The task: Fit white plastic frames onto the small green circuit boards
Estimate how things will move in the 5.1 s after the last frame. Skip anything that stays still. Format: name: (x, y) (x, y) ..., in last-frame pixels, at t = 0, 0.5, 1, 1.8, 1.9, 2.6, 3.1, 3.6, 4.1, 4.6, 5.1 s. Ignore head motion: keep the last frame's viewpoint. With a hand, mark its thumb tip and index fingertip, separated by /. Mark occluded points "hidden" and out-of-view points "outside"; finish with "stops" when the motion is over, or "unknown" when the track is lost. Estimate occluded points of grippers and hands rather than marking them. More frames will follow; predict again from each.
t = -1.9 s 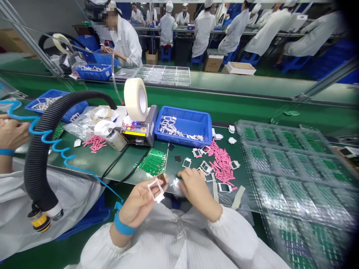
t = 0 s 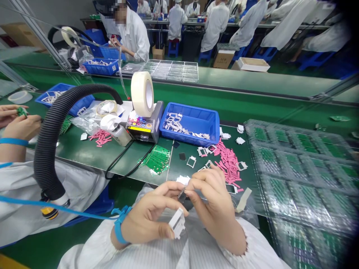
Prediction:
white plastic frame: (177, 223) (150, 189) (163, 200) (172, 187) (174, 186) (172, 186) (178, 189) (175, 203) (175, 210) (170, 190) (169, 199)
dark glass display panel: (185, 197) (164, 178) (185, 189) (171, 186) (173, 185) (171, 185) (178, 188) (174, 202) (175, 208) (170, 190) (169, 198)
white backing plate: (240, 140) (240, 140) (240, 140) (240, 140) (240, 140) (236, 146) (213, 171) (188, 184) (185, 190) (178, 181) (184, 193)
left hand: (176, 238)/(189, 216) (145, 186)/(159, 181) (160, 198)/(176, 191) (171, 186)/(176, 177) (171, 185)/(176, 176) (168, 185)/(174, 177) (172, 190)/(183, 178) (169, 206)/(183, 193) (172, 215)/(185, 204) (166, 192)/(177, 181) (163, 197)/(178, 192)
right hand: (191, 185)/(188, 192) (182, 181)/(182, 186) (186, 194)/(186, 182) (169, 211)/(171, 177) (172, 213)/(175, 174) (233, 144)/(236, 142) (213, 163)/(208, 149) (183, 179)/(177, 177) (182, 178)/(178, 185) (182, 178)/(178, 180) (190, 188)/(177, 177)

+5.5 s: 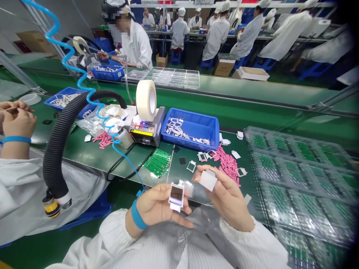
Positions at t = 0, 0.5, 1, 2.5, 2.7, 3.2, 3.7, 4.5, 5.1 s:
white plastic frame: (177, 197) (178, 205) (176, 205) (158, 199) (155, 201) (147, 197) (133, 183) (81, 206) (135, 182)
dark glass display panel: (177, 195) hidden hidden hidden hidden hidden hidden (81, 206) (135, 183)
white backing plate: (208, 180) (181, 202) (191, 201) (149, 196) (144, 197) (129, 195) hidden hidden hidden
small piece of masking tape: hidden hidden hidden hidden hidden hidden hidden (144, 141) (133, 174)
left hand: (171, 193)/(187, 194) (175, 190)/(190, 197) (171, 200)/(185, 194) (157, 197)/(167, 198) (153, 197)/(164, 202) (144, 188)/(157, 180) (131, 190)/(133, 181) (79, 207)/(78, 197) (130, 184)/(136, 172)
right hand: (211, 185)/(195, 170) (194, 211)/(180, 204) (211, 173)/(203, 166) (158, 189)/(158, 189) (156, 190)/(153, 191) (148, 204)/(144, 186) (132, 174)/(138, 173) (147, 140)/(147, 145) (140, 189)/(140, 196)

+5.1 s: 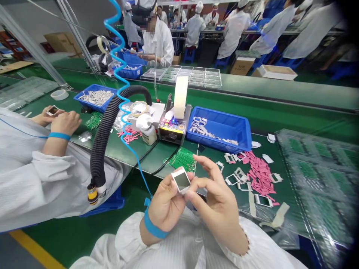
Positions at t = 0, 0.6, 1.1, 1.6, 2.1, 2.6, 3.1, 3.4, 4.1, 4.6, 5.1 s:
white plastic frame: (181, 180) (188, 180) (185, 178) (176, 178) (170, 179) (184, 180) (210, 191) hidden hidden hidden hidden
dark glass display panel: (182, 181) (188, 181) (186, 178) (176, 178) (170, 178) hidden hidden hidden hidden hidden hidden
white backing plate: hidden hidden hidden hidden hidden (184, 180) (210, 191) hidden hidden hidden hidden
small green circuit board: hidden hidden hidden hidden hidden (207, 158) (221, 218) (214, 196) (215, 172) (347, 52) (287, 106)
left hand: (178, 181)/(180, 170) (185, 182)/(184, 170) (184, 177)/(183, 167) (181, 175)/(183, 170) (169, 177)/(171, 174) (188, 187)/(189, 173) (208, 189)/(209, 179) (211, 190)/(221, 198) (213, 178)/(213, 168) (194, 159)/(193, 157) (173, 167)/(170, 166)
right hand: (188, 188)/(189, 195) (196, 177)/(196, 183) (189, 170)/(190, 177) (174, 207)/(174, 172) (186, 170)/(190, 167) (206, 163)/(206, 167) (236, 200)/(242, 198) (224, 182)/(222, 183) (214, 185)/(218, 177) (253, 111)/(254, 110) (243, 105)/(242, 108)

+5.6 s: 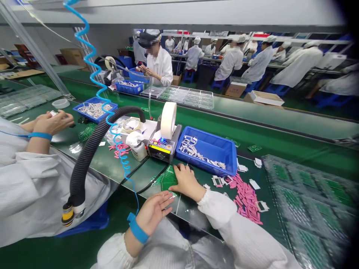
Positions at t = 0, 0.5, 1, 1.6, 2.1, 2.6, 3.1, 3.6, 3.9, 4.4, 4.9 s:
small green circuit board: hidden (173, 179) (177, 195) stops
white plastic frame: (206, 190) (206, 190) (206, 190) (206, 190) (187, 211) (127, 213) (66, 225) (121, 225) (159, 252) outside (194, 259)
dark glass display panel: (196, 182) (196, 182) (196, 182) (196, 182) (196, 182) (194, 185) (169, 203) (120, 238) (171, 239) (219, 254) (209, 236)
left hand: (164, 194)/(168, 192) (163, 191)/(167, 190) (163, 190)/(167, 189) (182, 207)/(183, 205) (193, 209)/(196, 209) (126, 211)/(131, 204) (65, 220)/(73, 211) (118, 228)/(133, 224) (150, 268)/(170, 258) outside outside/(218, 260)
right hand: (170, 188)/(172, 168) (174, 181)/(172, 175) (177, 181)/(174, 169) (207, 196)/(210, 185) (194, 207)/(191, 194) (189, 188)/(187, 180) (62, 234)/(66, 237) (115, 254)/(107, 234) (173, 247)/(161, 225) (225, 237)/(224, 247) (212, 226)/(211, 238)

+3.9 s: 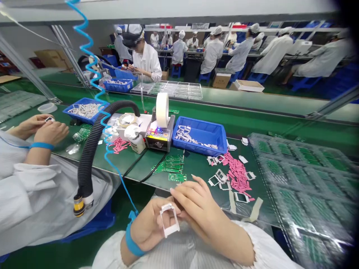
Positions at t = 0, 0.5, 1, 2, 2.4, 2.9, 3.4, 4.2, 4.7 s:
white plastic frame: (169, 220) (205, 236) (199, 221) (181, 204) (186, 214) (194, 225) (194, 221) (179, 202) (185, 201)
dark glass display panel: (178, 203) (217, 203) (209, 196) (204, 191) (205, 192) (207, 197) (207, 198) (200, 186) (205, 191)
left hand: (165, 219)/(179, 214) (219, 236)/(227, 221) (213, 218)/(217, 211) (184, 193)/(197, 197) (192, 204)/(204, 206) (204, 233)/(212, 212) (203, 224)/(209, 208) (181, 188)/(194, 194) (189, 183)/(201, 193)
right hand: (180, 210)/(169, 194) (221, 193)/(221, 199) (210, 191)/(211, 199) (202, 202)/(199, 183) (211, 194)/(209, 183) (209, 188)/(210, 195) (206, 186)/(206, 193) (205, 196)/(199, 178) (209, 198)/(204, 186)

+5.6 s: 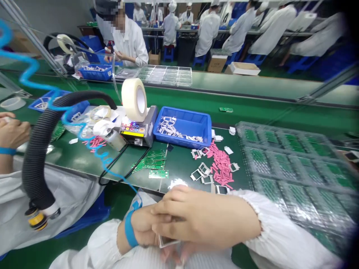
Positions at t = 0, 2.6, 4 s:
white plastic frame: (168, 239) (146, 182) (153, 178)
dark glass display panel: (168, 238) (146, 182) (153, 178)
white backing plate: (228, 150) (162, 177) (178, 175)
left hand: (172, 214)/(188, 230) (143, 176)/(152, 175) (149, 183)/(155, 169)
right hand: (176, 262)/(155, 231) (174, 182)/(174, 184) (175, 181)/(173, 173)

